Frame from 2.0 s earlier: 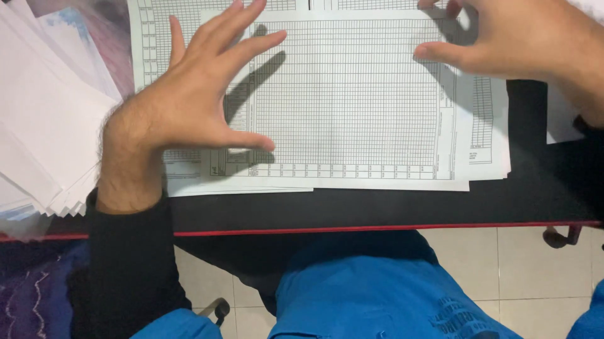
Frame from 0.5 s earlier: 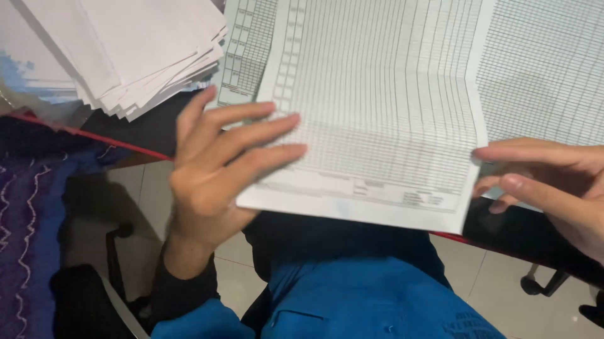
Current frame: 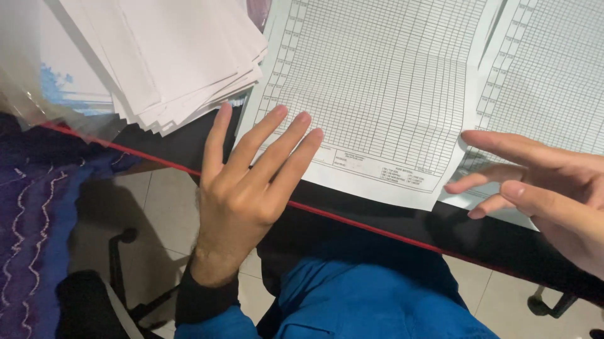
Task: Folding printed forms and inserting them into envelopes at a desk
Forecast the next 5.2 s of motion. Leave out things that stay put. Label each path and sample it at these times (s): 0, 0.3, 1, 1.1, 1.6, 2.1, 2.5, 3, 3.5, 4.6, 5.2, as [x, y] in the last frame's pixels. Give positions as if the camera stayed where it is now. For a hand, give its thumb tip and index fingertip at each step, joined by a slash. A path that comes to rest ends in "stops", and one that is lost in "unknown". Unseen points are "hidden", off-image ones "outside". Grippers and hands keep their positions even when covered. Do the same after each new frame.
pale green grid form: [368, 66] [377, 56] [384, 39] [382, 34] [375, 35] stops
pale green grid form: [557, 85] [557, 85] [557, 85] [557, 85] [557, 85] [557, 85] [557, 85] [557, 85] [557, 85] outside outside
left hand: [306, 139]/[318, 133] [283, 125]/[320, 115] [398, 167]/[395, 95] [398, 160]/[390, 94] [394, 149]/[380, 97] [395, 148]/[383, 83] [395, 144]/[379, 87] [394, 146]/[376, 92] [392, 148]/[379, 92] [471, 184]/[463, 133] [510, 169]/[571, 137]
right hand: [497, 186]/[463, 137] [506, 181]/[469, 128] [451, 135]/[439, 76] [424, 121]/[407, 57] [382, 79]/[360, 21] [378, 61]/outside [374, 54]/outside unknown

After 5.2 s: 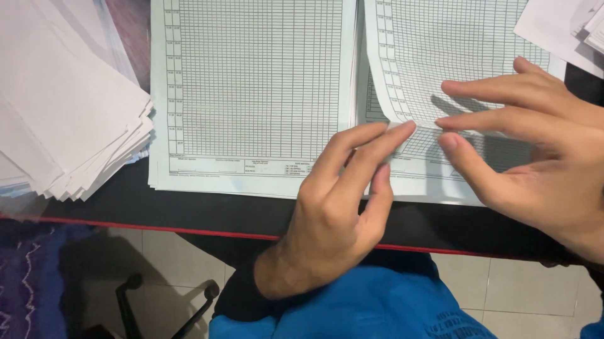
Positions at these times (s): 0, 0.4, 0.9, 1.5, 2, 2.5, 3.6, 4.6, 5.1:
pale green grid form: [462, 61] [403, 66] [243, 73] [233, 62] [243, 64] [245, 47] stops
left hand: [381, 161]/[405, 127] [364, 157]/[329, 113] [183, 157]/[156, 131] [296, 186]/[255, 119] [305, 177]/[248, 108] [290, 186]/[261, 128] [297, 174]/[259, 124] [306, 183]/[258, 123] [303, 181]/[258, 124]
right hand: [438, 131]/[447, 124] [432, 143]/[439, 122] [390, 151]/[380, 123] [324, 112]/[291, 50] [323, 111]/[295, 48] [282, 113]/[245, 53] [274, 94]/outside [250, 61]/outside [264, 107]/outside

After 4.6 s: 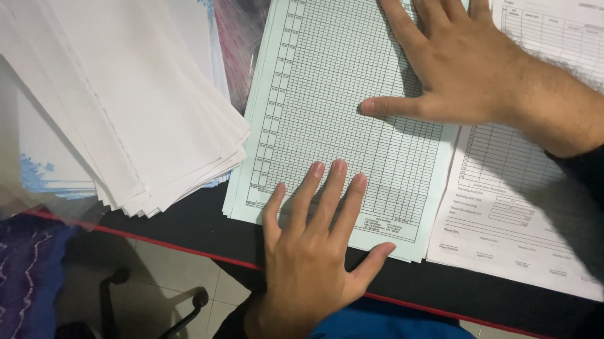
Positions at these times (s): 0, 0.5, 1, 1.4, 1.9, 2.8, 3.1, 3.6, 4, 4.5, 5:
white envelope: hidden hidden hidden outside outside [563, 226] [518, 241] [508, 253] [500, 250] [486, 234] [491, 242]
left hand: [395, 244]/[363, 176] [391, 242]/[363, 178] [390, 241]/[367, 182] [406, 234]/[368, 181] [455, 260]/[442, 189] [482, 274]/[431, 191] [465, 284]/[424, 211] [462, 291]/[443, 245] [453, 289]/[440, 246] [455, 286]/[442, 228] [453, 284]/[441, 225]
right hand: [364, 113]/outside [367, 159]/[370, 16] unknown

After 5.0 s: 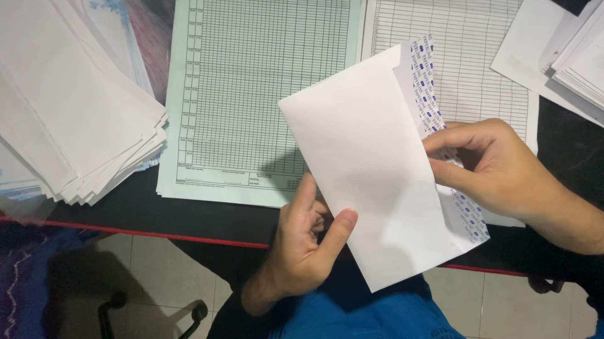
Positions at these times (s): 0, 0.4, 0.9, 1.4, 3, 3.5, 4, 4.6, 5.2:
white envelope: [373, 169] [370, 170] [304, 149] [320, 141] [46, 125] [71, 112] stops
white printed form with fold creases: hidden [440, 161] [530, 82] [449, 136] [449, 136] [449, 136] [449, 136] [449, 128] [448, 141]
left hand: [352, 214]/[342, 168] [347, 208]/[342, 178] [297, 201]/[237, 151] [321, 201]/[246, 150] [120, 190]/outside [128, 180]/[73, 158] [291, 199]/[274, 160] [394, 215]/[375, 195] [392, 218]/[381, 195]
right hand: [417, 168]/[403, 158] [453, 134]/[441, 146] [567, 51]/[566, 60] [508, 65]/[506, 46] unknown

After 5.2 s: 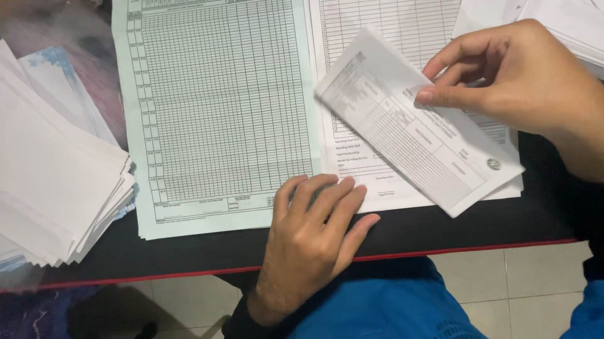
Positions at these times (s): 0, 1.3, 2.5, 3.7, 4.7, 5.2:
white printed form with fold creases: [418, 122] [375, 136] [303, 134] [302, 135] [293, 135] [293, 135]
left hand: [378, 213]/[361, 192] [225, 211]/[217, 211] [378, 255]/[342, 199] [332, 232]/[313, 187] [342, 238]/[272, 169] [312, 222]/[245, 177]
right hand: [417, 105]/[425, 88] [484, 137]/[449, 85] [400, 115]/[404, 71] [392, 105]/[420, 94] [355, 192]/[310, 119] [276, 230]/[221, 167]

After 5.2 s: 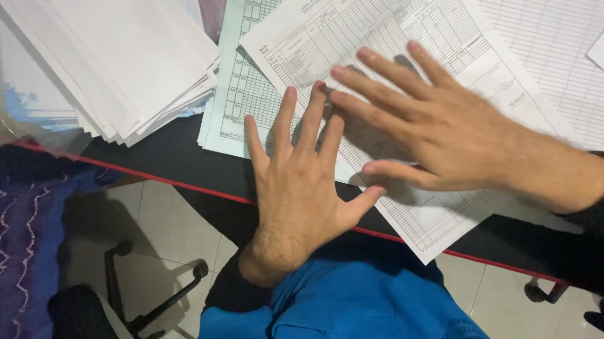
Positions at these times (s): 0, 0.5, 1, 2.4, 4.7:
white printed form with fold creases: [406, 94] [406, 94] [406, 94] [393, 92] [571, 56]
left hand: [386, 185]/[339, 116] [391, 185]/[341, 88] [395, 188]/[346, 86] [416, 248]/[445, 197] [469, 117]/[476, 124]
right hand: [364, 176]/[331, 94] [403, 84]/outside [439, 116]/[429, 30] [526, 116]/[554, 64] unknown

